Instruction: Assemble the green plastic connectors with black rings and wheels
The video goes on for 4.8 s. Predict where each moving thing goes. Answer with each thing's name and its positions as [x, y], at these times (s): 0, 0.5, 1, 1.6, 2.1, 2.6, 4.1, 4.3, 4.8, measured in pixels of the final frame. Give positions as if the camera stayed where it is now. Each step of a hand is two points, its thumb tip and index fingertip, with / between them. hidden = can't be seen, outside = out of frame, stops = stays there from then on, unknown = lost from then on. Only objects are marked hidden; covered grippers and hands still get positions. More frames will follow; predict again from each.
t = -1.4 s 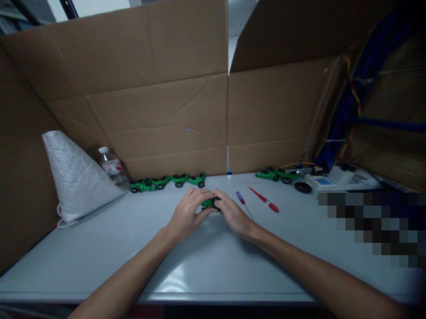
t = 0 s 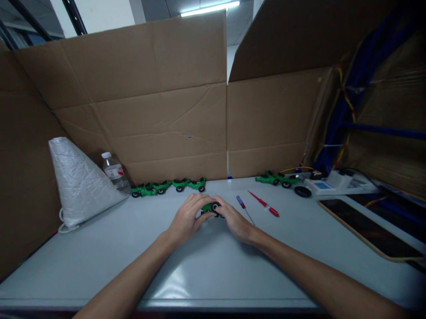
green plastic connector with wheels: [210, 209] [211, 207] [211, 209] [211, 208] [212, 210] [211, 208] [200, 193] [200, 195] [200, 198]
left hand: [213, 215]/[216, 202] [212, 215]/[217, 202] [212, 215]/[217, 202] [215, 214]/[217, 201] [216, 217]/[218, 203] [215, 215]/[216, 200] [195, 191]/[193, 189] [196, 191]/[194, 191] [199, 193]/[196, 197]
right hand: [216, 208]/[210, 210] [216, 209]/[212, 209] [214, 207]/[214, 211] [214, 205]/[214, 210] [216, 206]/[216, 212] [215, 205]/[212, 211] [217, 198]/[216, 194] [217, 199]/[216, 197] [227, 205]/[225, 204]

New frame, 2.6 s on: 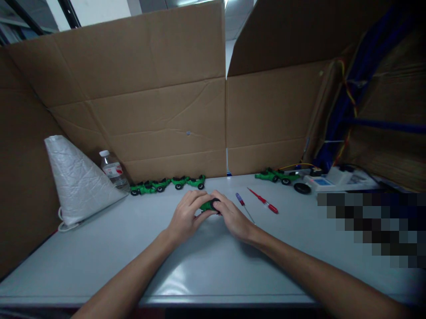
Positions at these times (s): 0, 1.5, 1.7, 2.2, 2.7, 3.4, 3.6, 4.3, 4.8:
green plastic connector with wheels: [210, 206] [199, 191] [198, 193] [198, 196] [202, 198] [201, 194] [201, 195] [209, 207] [206, 210]
left hand: [213, 213]/[214, 198] [194, 189]/[192, 187] [195, 189]/[193, 189] [197, 191]/[195, 195] [203, 199]/[199, 194] [197, 192]/[193, 189] [198, 192]/[196, 187] [210, 207]/[213, 199] [214, 208]/[216, 199]
right hand: [214, 203]/[211, 209] [216, 196]/[215, 192] [215, 197]/[215, 194] [226, 203]/[224, 202] [227, 212]/[228, 213] [223, 197]/[221, 202] [221, 193]/[220, 197] [217, 190]/[219, 193] [213, 196]/[216, 197]

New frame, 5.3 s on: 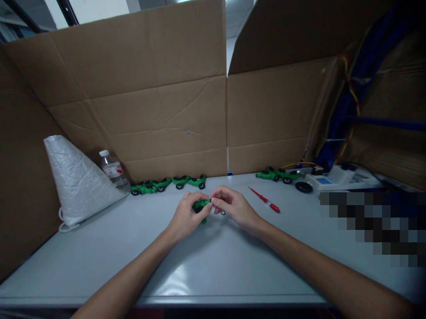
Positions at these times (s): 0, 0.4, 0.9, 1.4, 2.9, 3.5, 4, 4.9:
green plastic connector with wheels: [201, 208] [199, 209] [199, 214] [200, 216] [192, 197] stops
small black ring: [223, 213] [223, 213] [223, 213] hidden hidden [217, 199] [211, 204] [210, 203]
left hand: [212, 205]/[214, 204] [212, 204]/[213, 202] [211, 205]/[211, 210] [208, 204]/[207, 206] [207, 200]/[197, 193] [209, 204]/[201, 190] [212, 207]/[200, 189] [210, 204]/[196, 194]
right hand: [212, 201]/[212, 200] [214, 204]/[206, 200] [213, 207]/[204, 204] [212, 208]/[206, 205] [219, 207]/[218, 209] [216, 200]/[217, 199] [211, 204]/[213, 204] [213, 207]/[206, 203]

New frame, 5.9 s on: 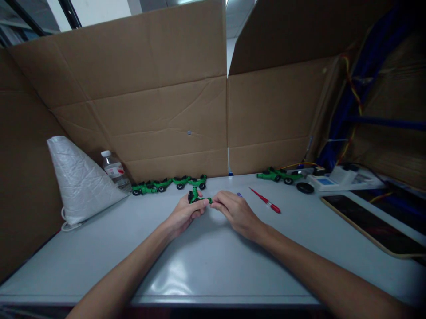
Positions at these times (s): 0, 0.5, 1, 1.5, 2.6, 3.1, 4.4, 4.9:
green plastic connector with wheels: [195, 197] [197, 200] [198, 204] [198, 197] [206, 208] [212, 210] [217, 189] [253, 173]
left hand: [209, 201]/[203, 198] [210, 205]/[204, 198] [193, 186]/[204, 196] [194, 185]/[195, 191] [202, 193]/[200, 193] [203, 208]/[205, 197] [199, 203]/[198, 197] [199, 202]/[197, 197]
right hand: [213, 204]/[215, 209] [212, 207]/[214, 209] [215, 206]/[218, 210] [232, 190]/[225, 189] [218, 204]/[218, 204] [222, 200]/[218, 202] [222, 204]/[220, 197] [244, 181]/[249, 181]

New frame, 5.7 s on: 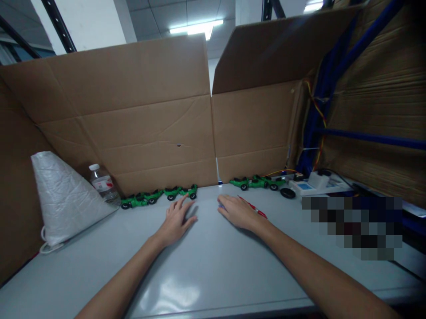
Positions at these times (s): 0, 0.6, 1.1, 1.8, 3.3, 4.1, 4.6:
green plastic connector with wheels: [189, 191] [195, 204] [196, 214] [213, 227] [220, 236] stops
purple-handled screwdriver: [220, 205] [220, 205] [220, 205] [204, 205] hidden [180, 216] [182, 214]
left hand: [195, 217]/[195, 203] [195, 214]/[197, 200] [201, 223]/[198, 214] [207, 229]/[207, 225] [217, 236]/[217, 233] stops
right hand: [220, 209]/[220, 206] [222, 207]/[222, 206] [222, 207]/[223, 206] [220, 189]/[221, 186] [201, 205]/[212, 210] [202, 205]/[199, 216] [206, 200]/[208, 201]

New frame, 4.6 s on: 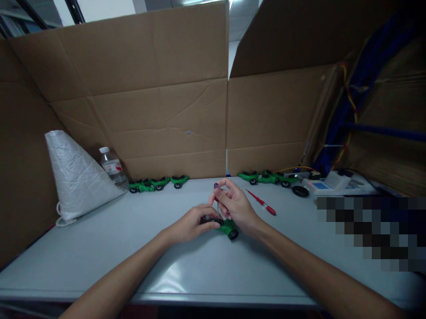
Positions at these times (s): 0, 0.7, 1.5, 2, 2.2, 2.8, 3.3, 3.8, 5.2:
green plastic connector with wheels: [227, 228] [227, 227] [227, 228] [227, 226] [225, 224] [224, 222] [223, 222] stops
purple-handled screwdriver: [218, 195] [219, 196] [214, 196] [213, 194] [216, 192] [210, 196] [212, 193] [220, 186] [216, 193]
small black wheel: hidden [204, 219] [203, 218] [203, 218] [202, 218] [201, 217] [201, 217] [204, 206] [200, 196]
left hand: [221, 227]/[223, 225] [220, 225]/[224, 223] [222, 227]/[225, 224] [220, 226]/[222, 223] [218, 223]/[218, 222] [219, 224]/[218, 222] [217, 223]/[215, 220] [210, 209]/[212, 204] [204, 200]/[205, 193]
right hand: [216, 189]/[217, 191] [215, 189]/[216, 193] [213, 191]/[213, 197] [210, 194]/[212, 198] [210, 200]/[212, 201] [209, 203]/[210, 204] [209, 203]/[211, 201] [214, 193]/[214, 190] [214, 199]/[211, 183]

